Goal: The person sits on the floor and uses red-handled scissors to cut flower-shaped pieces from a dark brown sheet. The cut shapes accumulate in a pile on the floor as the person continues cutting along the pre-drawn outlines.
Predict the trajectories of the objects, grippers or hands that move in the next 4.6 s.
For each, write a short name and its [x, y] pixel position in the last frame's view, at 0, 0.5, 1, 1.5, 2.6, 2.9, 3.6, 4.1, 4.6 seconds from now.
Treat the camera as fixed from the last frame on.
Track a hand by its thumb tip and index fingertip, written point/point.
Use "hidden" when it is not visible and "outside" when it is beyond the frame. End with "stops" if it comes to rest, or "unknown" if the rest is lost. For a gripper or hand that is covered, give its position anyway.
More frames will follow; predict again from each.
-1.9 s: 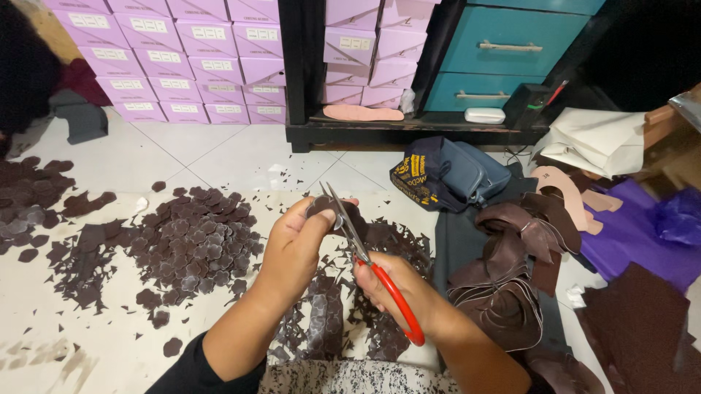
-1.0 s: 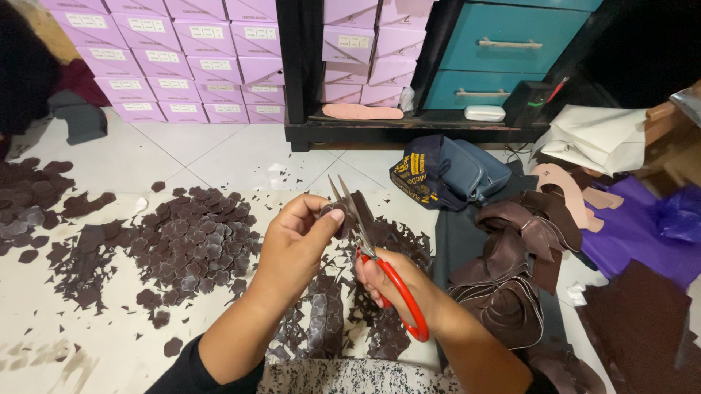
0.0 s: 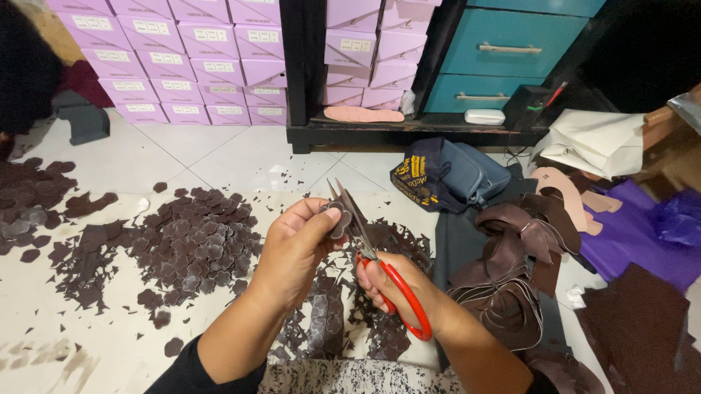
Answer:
red-handled scissors: [371, 257] [375, 232] [385, 253] [401, 238] [420, 232] [422, 239] [459, 234] [476, 234] [474, 233]
small brown flower cutout: [336, 219] [340, 196] [347, 217] [354, 201] [353, 218] [251, 218] hidden hidden hidden
brown strip with flower outlines: hidden hidden hidden hidden [391, 235] [393, 246] [412, 259] [406, 240] [383, 238]
left hand: [329, 206]/[335, 209] [338, 191]/[339, 189] [350, 204]/[348, 207] [360, 190]/[358, 195] [355, 208]/[355, 220] [277, 203]/[249, 206] [418, 267]/[422, 256] [382, 241]/[395, 211] [347, 210]/[315, 206]
right hand: [370, 256]/[372, 284] [373, 239]/[378, 267] [386, 257]/[386, 283] [404, 241]/[409, 272] [395, 240]/[410, 240] [402, 249]/[417, 251] [428, 249]/[434, 252] [434, 255]/[450, 249] [428, 250]/[443, 247]

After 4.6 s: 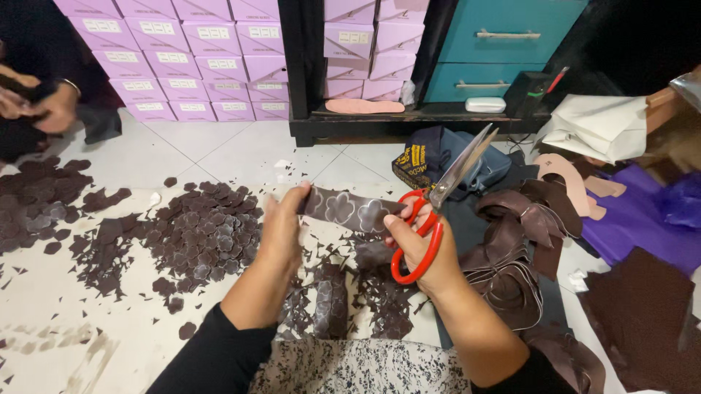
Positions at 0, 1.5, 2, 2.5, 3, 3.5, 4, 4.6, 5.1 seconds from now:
red-handled scissors: [433, 201] [374, 220] [378, 221] [375, 226] [368, 227] [365, 225] [368, 228] [373, 216] [365, 220]
brown strip with flower outlines: [350, 210] [346, 217] [347, 216] [344, 225] [339, 224] [336, 224] [318, 221] [344, 197] [306, 187]
left hand: [315, 185]/[291, 185] [351, 189]/[356, 191] [351, 189]/[358, 190] [347, 194]/[355, 200] [338, 190]/[346, 198] [334, 188]/[342, 196] [328, 188]/[334, 193] [348, 197]/[351, 217] [332, 181]/[332, 183]
right hand: [391, 219]/[405, 216] [358, 239]/[358, 240] [364, 235]/[373, 244] [367, 237]/[366, 248] [358, 238]/[361, 249] [358, 229]/[364, 251] [358, 232]/[367, 252] [359, 219]/[379, 239] [358, 220]/[360, 250]

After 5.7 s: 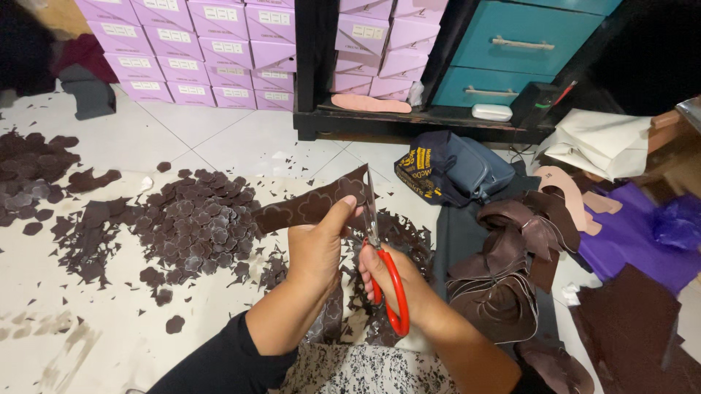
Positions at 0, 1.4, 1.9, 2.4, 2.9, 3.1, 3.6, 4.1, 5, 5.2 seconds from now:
brown strip with flower outlines: [312, 206] [295, 201] [305, 209] [304, 210] [301, 205] [298, 199] [310, 198] [309, 188] [320, 167] [325, 169]
left hand: [348, 201]/[355, 211] [343, 198]/[342, 195] [351, 201]/[350, 202] [346, 202]/[343, 202] [345, 198]/[344, 200] [342, 198]/[344, 200] [353, 203]/[354, 213] [347, 197]/[343, 203] [353, 202]/[348, 185] [352, 209]/[348, 188]
right hand: [369, 249]/[363, 270] [370, 247]/[384, 275] [372, 241]/[373, 269] [366, 244]/[366, 268] [375, 243]/[377, 270] [382, 240]/[377, 265] [372, 252]/[375, 268] [375, 247]/[381, 271] [375, 252]/[386, 269] [373, 257]/[385, 270]

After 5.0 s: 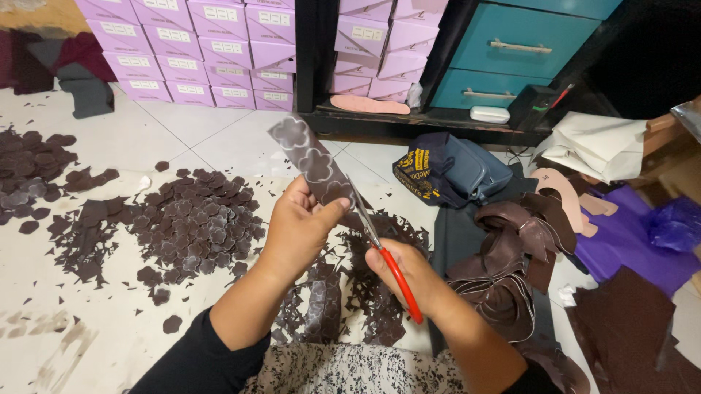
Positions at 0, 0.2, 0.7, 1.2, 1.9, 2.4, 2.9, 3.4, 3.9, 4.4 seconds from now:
brown strip with flower outlines: [314, 166] [319, 169] [318, 173] [321, 168] [330, 165] [317, 185] [317, 187] [320, 170] [326, 162] [361, 170]
left hand: [347, 202]/[342, 184] [346, 209]/[342, 188] [343, 206]/[342, 190] [339, 202]/[336, 185] [345, 200]/[341, 191] [351, 208]/[347, 211] [352, 207]/[352, 206] [340, 208]/[343, 199] [317, 181]/[318, 177] [338, 197]/[336, 187]
right hand: [369, 253]/[380, 269] [366, 257]/[379, 271] [364, 259]/[377, 271] [367, 254]/[387, 273] [366, 256]/[376, 268] [377, 250]/[379, 271] [376, 248]/[378, 271] [379, 245]/[375, 263] [366, 261]/[372, 285] [365, 262]/[363, 273]

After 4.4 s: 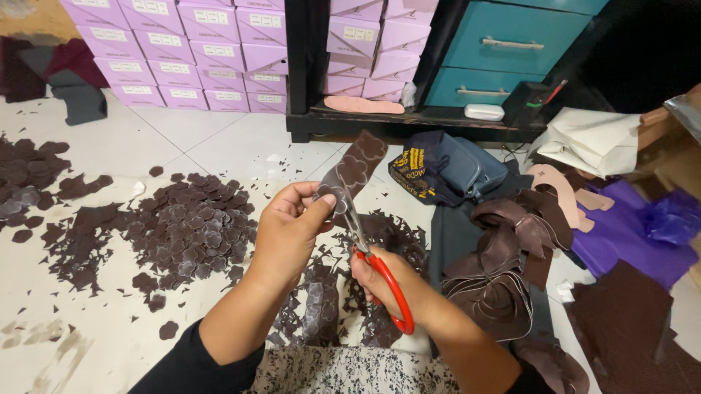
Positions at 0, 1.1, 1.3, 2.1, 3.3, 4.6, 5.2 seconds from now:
left hand: [329, 200]/[327, 189] [328, 197]/[326, 183] [327, 200]/[323, 179] [328, 200]/[324, 199] [346, 210]/[335, 210] [336, 199]/[327, 200] [337, 200]/[326, 195]
right hand: [357, 263]/[357, 274] [359, 254]/[367, 278] [361, 255]/[365, 275] [363, 254]/[366, 280] [369, 254]/[367, 275] [368, 251]/[375, 273] [366, 251]/[376, 269]

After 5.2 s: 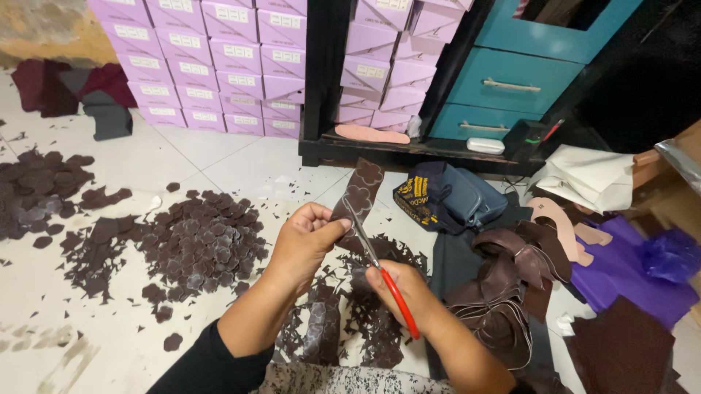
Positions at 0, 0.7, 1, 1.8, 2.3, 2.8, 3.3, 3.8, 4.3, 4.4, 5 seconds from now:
brown strip with flower outlines: [358, 197] [376, 199] [378, 212] [385, 217] [387, 233] [383, 238] [383, 239] [385, 232] stops
left hand: [345, 222]/[335, 218] [349, 219]/[347, 220] [347, 217]/[347, 222] [347, 221]/[348, 222] [352, 222]/[351, 233] stops
right hand: [369, 271]/[377, 289] [369, 262]/[378, 283] [368, 272]/[371, 289] [372, 270]/[377, 286] [372, 274]/[373, 290] [373, 272]/[364, 281] [376, 272]/[380, 292] stops

